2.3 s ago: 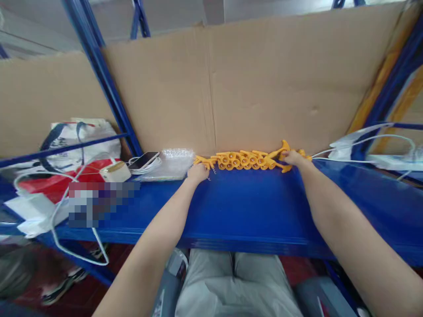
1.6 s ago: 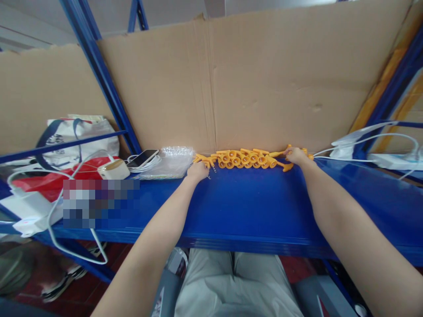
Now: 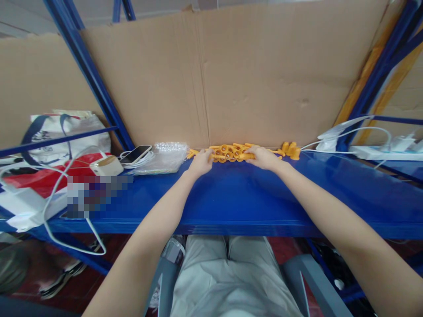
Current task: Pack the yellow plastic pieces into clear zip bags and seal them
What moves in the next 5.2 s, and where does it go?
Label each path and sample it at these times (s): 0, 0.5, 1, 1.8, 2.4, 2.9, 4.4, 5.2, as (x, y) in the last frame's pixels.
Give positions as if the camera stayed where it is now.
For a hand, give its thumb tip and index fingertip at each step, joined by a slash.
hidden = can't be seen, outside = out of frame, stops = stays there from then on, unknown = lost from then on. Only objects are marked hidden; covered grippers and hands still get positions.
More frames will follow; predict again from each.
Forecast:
yellow plastic corkscrew sleeve: (249, 156) (248, 158) (243, 158) (242, 156) stops
left hand: (211, 159)/(214, 153) (213, 160)/(216, 154) (221, 161)/(223, 156) (221, 160)/(224, 157) (221, 161)/(223, 156) (221, 161)/(223, 156) (224, 161)/(221, 154) (224, 159)/(220, 155)

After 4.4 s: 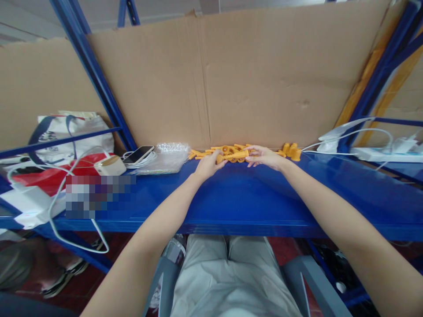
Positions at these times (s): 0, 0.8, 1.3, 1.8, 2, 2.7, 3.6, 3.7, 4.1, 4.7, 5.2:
right hand: (244, 159)/(241, 151) (243, 160)/(241, 153) (242, 160)/(241, 153) (242, 158)/(245, 156) (240, 155)/(244, 156) (245, 149)/(248, 157) (241, 151)/(245, 160) (240, 151)/(245, 160) (241, 148)/(242, 157) (242, 158)/(245, 155) (241, 151)/(245, 159)

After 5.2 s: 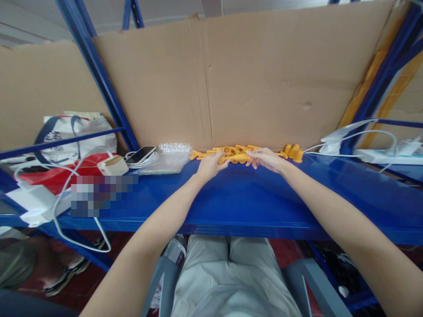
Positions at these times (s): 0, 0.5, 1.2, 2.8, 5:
yellow T-shaped corkscrew handle: (223, 159) (236, 142) (255, 146) stops
yellow plastic corkscrew sleeve: (242, 157) (255, 144) (265, 152) hidden hidden
left hand: (228, 161)/(223, 156) (218, 156)/(219, 146) (207, 167)/(212, 164) (213, 169)/(217, 168) (205, 164)/(207, 164)
right hand: (243, 152)/(247, 160) (256, 138)/(262, 143) (261, 153)/(264, 147) (294, 159)/(299, 149) (291, 158)/(294, 156)

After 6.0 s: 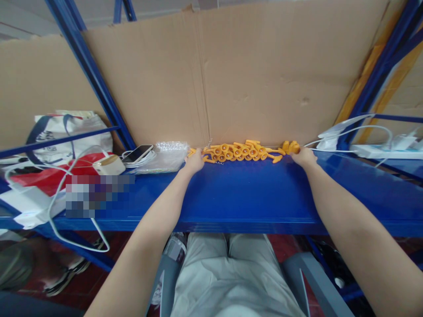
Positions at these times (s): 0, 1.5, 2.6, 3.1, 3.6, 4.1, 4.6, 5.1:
yellow T-shaped corkscrew handle: (194, 153) (224, 155) stops
yellow plastic corkscrew sleeve: (295, 150) (242, 156) (239, 154) stops
left hand: (203, 156)/(203, 153) (223, 158)/(225, 159) stops
right hand: (290, 153)/(292, 150) (243, 158)/(236, 154) (241, 149)/(241, 154) (239, 150)/(243, 158) (241, 158)/(239, 148) (241, 148)/(242, 160) (239, 157)/(238, 152) (240, 157)/(239, 152)

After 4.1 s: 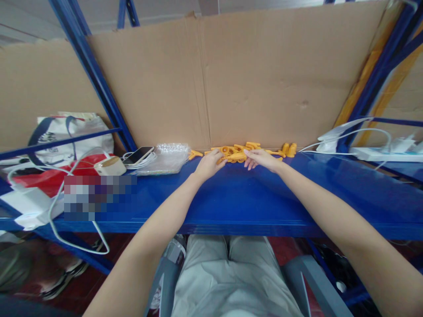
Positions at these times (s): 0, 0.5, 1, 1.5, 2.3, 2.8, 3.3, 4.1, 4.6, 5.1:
yellow T-shaped corkscrew handle: (222, 158) (222, 159) (222, 159) (223, 159) (223, 160) (221, 162) (236, 140) (260, 147) (264, 145) (264, 145)
yellow plastic corkscrew sleeve: (240, 156) (239, 155) (239, 155) (239, 156) (238, 155) (240, 155) (256, 144) (270, 154) stops
left hand: (226, 159)/(225, 160) (226, 160)/(225, 160) (226, 159)/(225, 160) (226, 160)/(225, 162) (225, 161)/(224, 163) (227, 161)/(225, 163) (209, 157)/(214, 153) (201, 166)/(206, 162) (202, 168)/(206, 163) (207, 168)/(209, 168)
right hand: (241, 150)/(242, 162) (240, 159)/(239, 154) (240, 159)/(240, 154) (240, 161)/(240, 154) (245, 157)/(238, 156) (247, 157)/(239, 154) (260, 150)/(258, 143) (268, 158)/(271, 154) (264, 154)/(270, 156) (272, 149)/(272, 150)

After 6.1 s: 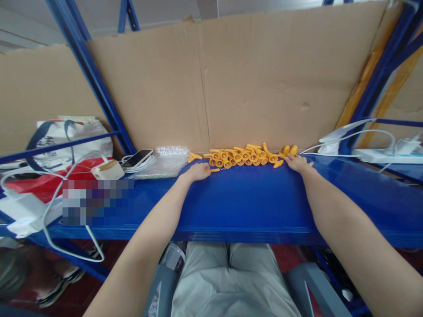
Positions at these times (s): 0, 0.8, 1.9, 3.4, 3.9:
yellow T-shaped corkscrew handle: (210, 169) (211, 166) (217, 166) stops
yellow plastic corkscrew sleeve: (291, 156) (265, 140) (240, 161) stops
left hand: (208, 172)/(209, 172) (212, 171)/(213, 168) (218, 170)/(219, 165) (221, 168)/(222, 162) (223, 167)/(222, 161)
right hand: (285, 155)/(286, 153) (265, 148)/(265, 139) (246, 165)/(239, 160) (241, 153)/(244, 166) (240, 156)/(242, 163)

